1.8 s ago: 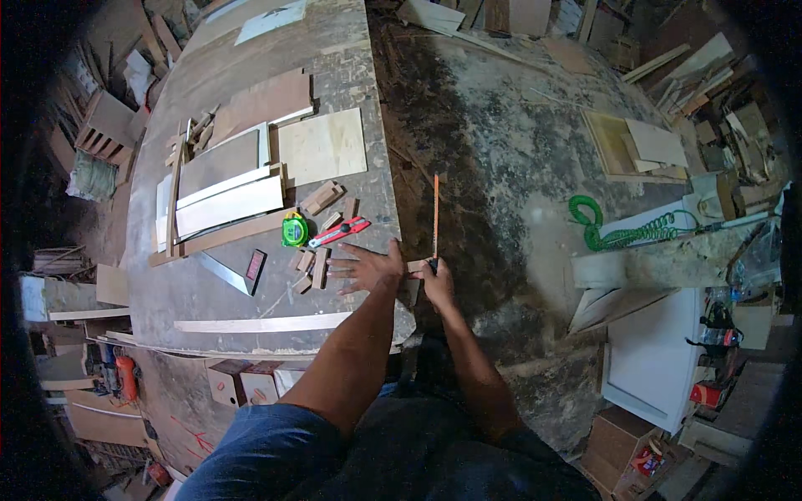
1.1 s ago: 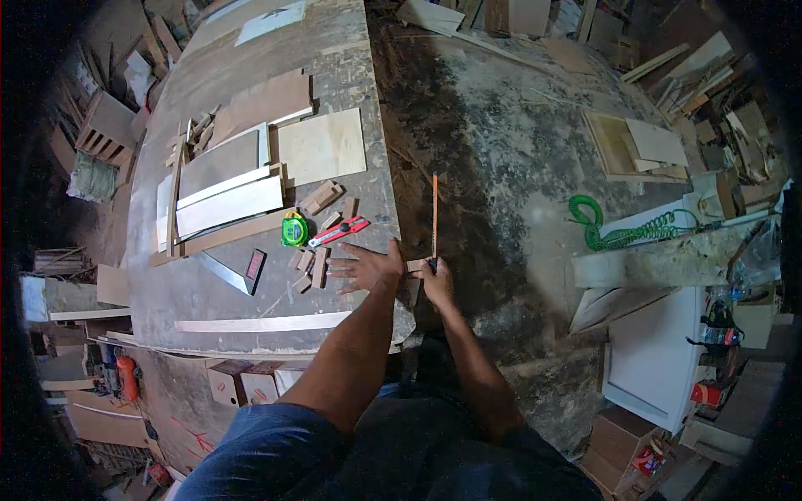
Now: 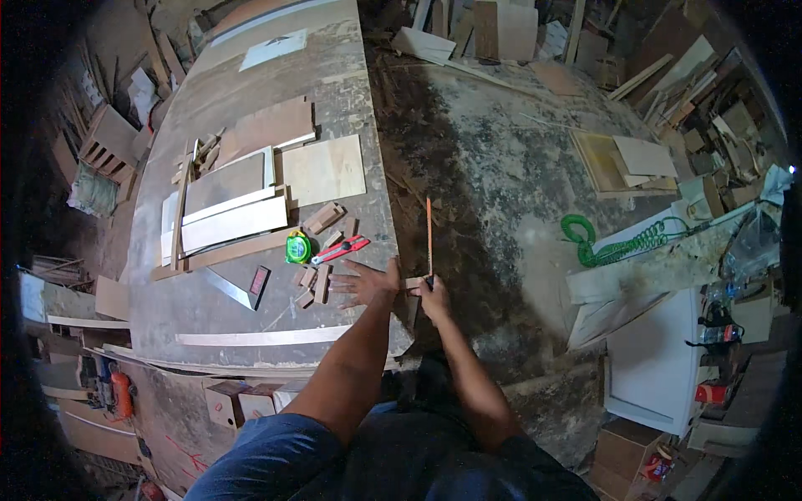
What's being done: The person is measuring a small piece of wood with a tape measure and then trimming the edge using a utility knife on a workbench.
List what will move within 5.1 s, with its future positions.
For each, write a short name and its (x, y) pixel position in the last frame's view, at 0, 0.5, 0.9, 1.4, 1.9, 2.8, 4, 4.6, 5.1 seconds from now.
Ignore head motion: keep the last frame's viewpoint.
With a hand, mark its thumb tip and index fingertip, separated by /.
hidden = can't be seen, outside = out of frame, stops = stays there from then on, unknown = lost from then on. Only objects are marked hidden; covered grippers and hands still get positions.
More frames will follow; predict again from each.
small hand saw with orange blade: (430, 244) (428, 245) (437, 252) (433, 253) (410, 273) (401, 289) (403, 285) (401, 293) (403, 270)
right hand: (421, 278)/(423, 281) (417, 278)/(421, 282) (422, 284)/(427, 288) (419, 288)/(419, 294) (414, 316)/(412, 333) (403, 325)/(409, 334) (397, 330)/(410, 301) (409, 343)/(413, 312) (402, 336)/(414, 306)

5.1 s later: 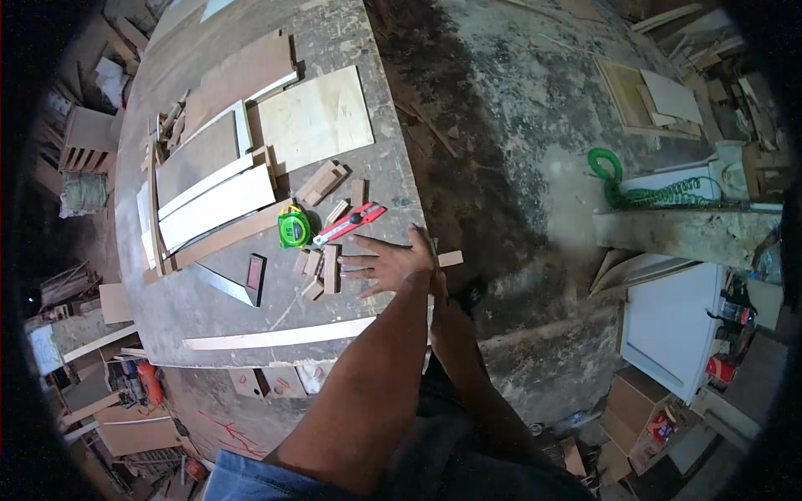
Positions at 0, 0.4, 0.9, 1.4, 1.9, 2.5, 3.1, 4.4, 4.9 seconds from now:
small hand saw with orange blade: (436, 250) (445, 254) (430, 276) (432, 259) (436, 262) (446, 275) (439, 282) (546, 295) (553, 269)
right hand: (437, 333)/(453, 302) (439, 325)/(447, 292) (441, 343)/(450, 304) (439, 322)/(449, 286) (440, 322)/(445, 285) (443, 338)/(452, 304) (443, 341)/(451, 308) (561, 340)/(561, 309) (576, 316)/(577, 287)

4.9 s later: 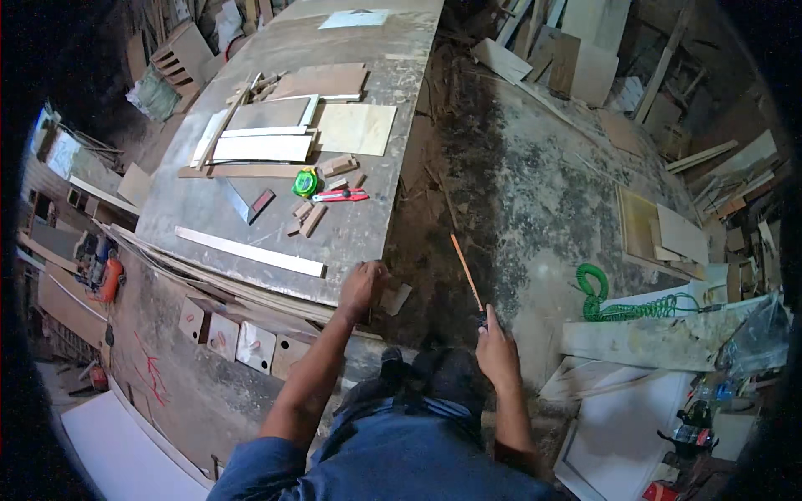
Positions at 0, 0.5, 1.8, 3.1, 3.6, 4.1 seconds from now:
small hand saw with orange blade: (469, 277) (468, 250) (490, 218) (409, 240) (483, 322) (483, 351)
small wooden block: hidden hidden hidden (354, 295) (422, 366) (412, 386)
small wooden piece: hidden hidden (461, 250) (318, 301) (401, 363) hidden
left hand: (385, 280)/(381, 271) (411, 274)/(410, 273) (469, 246)/(470, 240) (315, 286)/(342, 264) (403, 380)/(409, 348) (401, 397)/(403, 376)
right hand: (480, 328)/(489, 305) (474, 276)/(479, 269) (479, 254)/(486, 252) (358, 316)/(370, 307) (419, 384)/(432, 369) (420, 402)/(431, 387)

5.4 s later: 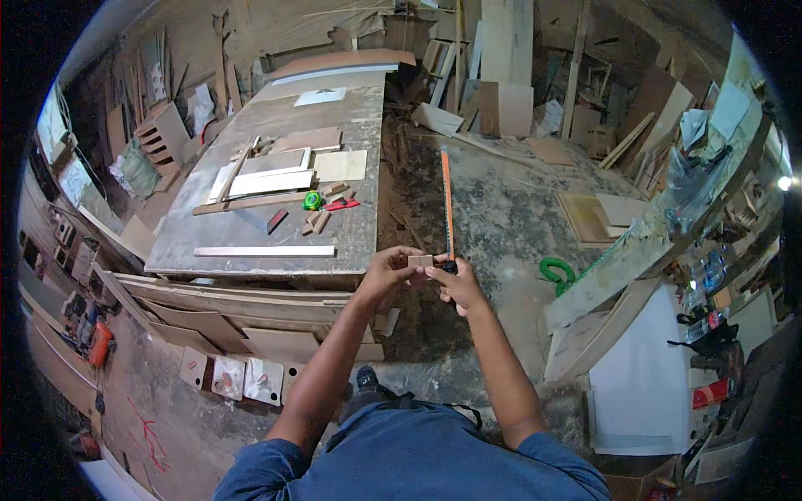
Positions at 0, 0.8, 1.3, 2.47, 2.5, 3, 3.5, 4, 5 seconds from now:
small hand saw with orange blade: (449, 213) (452, 220) (454, 220) (454, 221) (454, 220) (461, 224) (477, 228) (446, 221) (448, 222)
small wooden block: (421, 262) (388, 250) (419, 264) (419, 265) (419, 265) (416, 264) (402, 258) (419, 266) (425, 264)
left hand: (419, 267)/(421, 256) (381, 251)/(381, 241) (416, 267)/(413, 256) (421, 268)/(418, 257) (420, 268)/(418, 257) (418, 269)/(413, 250) (403, 260)/(397, 246) (414, 267)/(409, 254) (417, 265)/(417, 262)
right hand: (429, 268)/(434, 263) (428, 277)/(432, 263) (427, 275)/(434, 267) (430, 276)/(437, 271) (430, 276)/(437, 271) (435, 275)/(441, 270) (445, 277)/(450, 270) (420, 286)/(426, 257) (427, 282)/(432, 256)

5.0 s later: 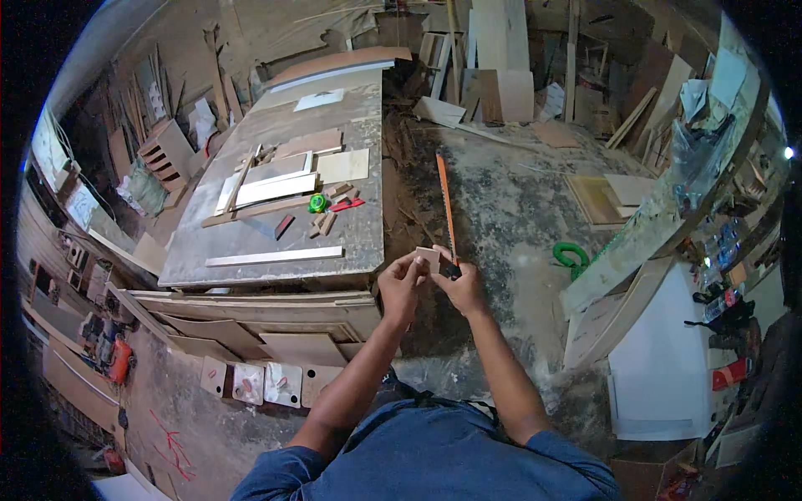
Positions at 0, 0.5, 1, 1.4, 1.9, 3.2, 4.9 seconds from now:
small hand saw with orange blade: (447, 215) (428, 251) (411, 247) (423, 255) (426, 252) (422, 273) (488, 305)
small wooden block: (427, 259) (416, 292) (402, 291) (411, 296) (416, 297) (420, 309) hidden
left hand: (418, 261)/(419, 257) (403, 297)/(402, 280) (390, 297)/(391, 285) (397, 299)/(402, 294) (401, 298)/(403, 299) (413, 315)/(413, 319) (318, 377)/(324, 380)
right hand: (431, 277)/(434, 250) (421, 306)/(421, 285) (408, 305)/(407, 281) (417, 310)/(417, 289) (407, 316)/(420, 285) (416, 328)/(418, 298) (476, 337)/(478, 334)

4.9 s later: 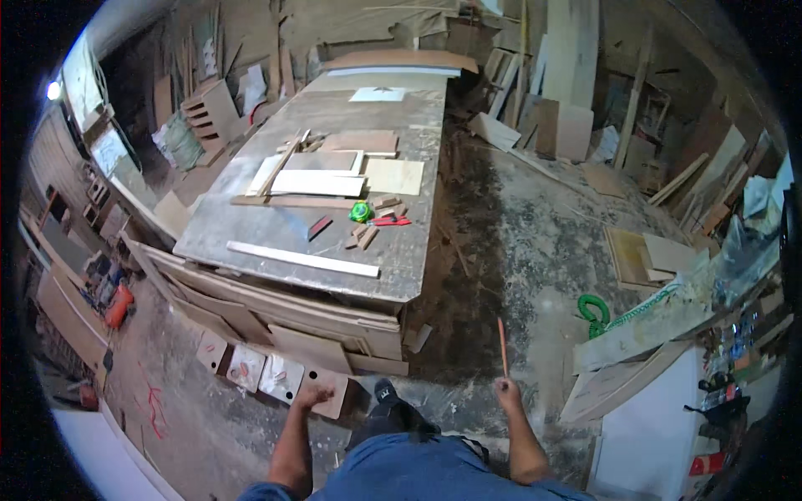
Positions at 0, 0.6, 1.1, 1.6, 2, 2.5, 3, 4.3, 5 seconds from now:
small hand saw with orange blade: (504, 354) (417, 241) (397, 213) (405, 197) (401, 197) (398, 207) (393, 213) (399, 207) (403, 208)
small wooden block: hidden hidden (393, 254) (402, 232) (402, 232) (402, 246) (397, 252) stops
left hand: (319, 392)/(324, 395) (393, 290)/(381, 288) (383, 260)/(380, 253) (401, 242)/(392, 222) (401, 241)/(394, 221) (402, 257)/(391, 240) (392, 257)/(387, 250) (382, 259)/(378, 253) (383, 261)/(380, 257)
right hand: (485, 383)/(488, 380) (413, 277)/(415, 277) (389, 262)/(395, 250) (406, 244)/(403, 228) (407, 245)/(401, 228) (409, 251)/(402, 234) (406, 258)/(400, 240) (405, 250)/(406, 243) (409, 250)/(408, 245)

